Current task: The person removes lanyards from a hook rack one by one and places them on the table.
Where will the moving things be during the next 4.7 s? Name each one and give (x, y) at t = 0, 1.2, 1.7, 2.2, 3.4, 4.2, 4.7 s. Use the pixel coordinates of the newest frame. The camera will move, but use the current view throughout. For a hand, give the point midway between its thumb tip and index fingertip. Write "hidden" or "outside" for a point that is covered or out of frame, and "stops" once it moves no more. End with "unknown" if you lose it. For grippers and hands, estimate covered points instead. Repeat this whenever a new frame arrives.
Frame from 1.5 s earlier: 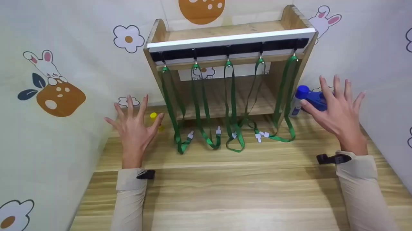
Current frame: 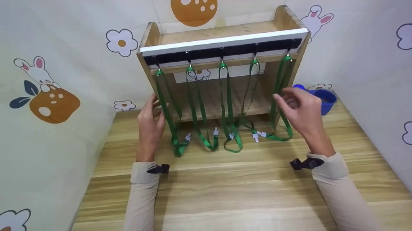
green lanyard: (279, 99) (283, 99) (282, 109) (304, 123) (297, 139) (281, 144) (290, 129)
right hand: (276, 96) (280, 90) (280, 103) (305, 105) (291, 130) (272, 147) (291, 128)

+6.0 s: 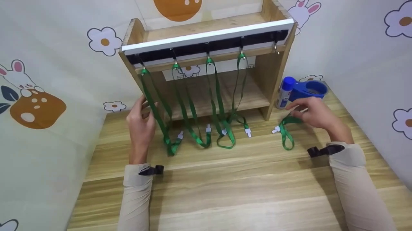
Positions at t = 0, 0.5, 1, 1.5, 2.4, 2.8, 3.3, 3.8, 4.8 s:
green lanyard: (238, 95) (238, 95) (238, 96) (241, 92) (258, 122) (261, 137) (263, 124) (258, 135) (258, 138)
right hand: (287, 114) (260, 110) (233, 104) (234, 98) (259, 110) (264, 119) (265, 107) (260, 125) (262, 127)

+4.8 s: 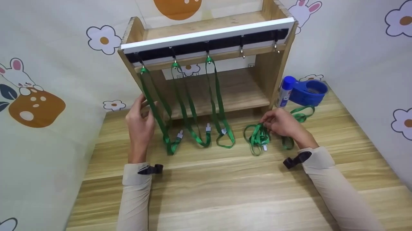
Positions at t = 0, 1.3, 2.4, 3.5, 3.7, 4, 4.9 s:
green lanyard: (257, 137) (252, 145) stops
green lanyard: (218, 104) (215, 104) (220, 96) (226, 122) (227, 126) (224, 133) (220, 144)
right hand: (261, 127) (212, 107) (220, 98) (227, 112) (227, 118) (226, 130) (222, 144)

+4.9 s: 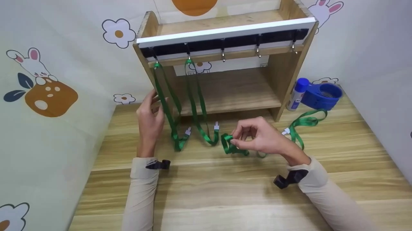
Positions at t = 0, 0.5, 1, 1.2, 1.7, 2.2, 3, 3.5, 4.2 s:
green lanyard: hidden (239, 153) (236, 144) (236, 143) (235, 151) (231, 151) stops
right hand: (231, 144) (231, 147) (238, 128) (239, 127) (234, 142) (236, 137) (233, 125) (201, 119) (194, 100)

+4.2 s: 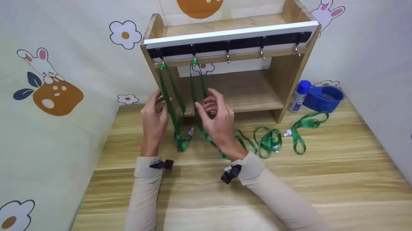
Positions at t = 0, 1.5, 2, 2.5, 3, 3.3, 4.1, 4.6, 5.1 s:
green lanyard: (200, 104) (191, 142) (190, 152) (194, 152) (205, 147) (197, 158) (201, 150) stops
right hand: (198, 101) (188, 123) (186, 142) (196, 143) (206, 131) (201, 141) (209, 134) (230, 122) (288, 87)

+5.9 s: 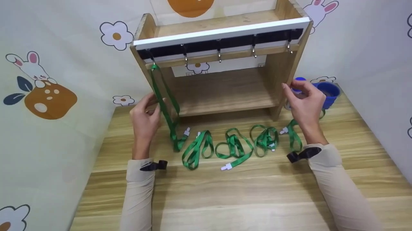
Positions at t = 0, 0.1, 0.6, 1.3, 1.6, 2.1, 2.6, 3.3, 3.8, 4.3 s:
green lanyard: (168, 108) (168, 108) (168, 108) (176, 108) (167, 103) (169, 122) (165, 128) (161, 137) (183, 135) (186, 134)
left hand: (158, 98) (156, 99) (161, 108) (173, 106) (164, 101) (159, 105) (156, 110) (149, 115) (177, 133) (186, 134)

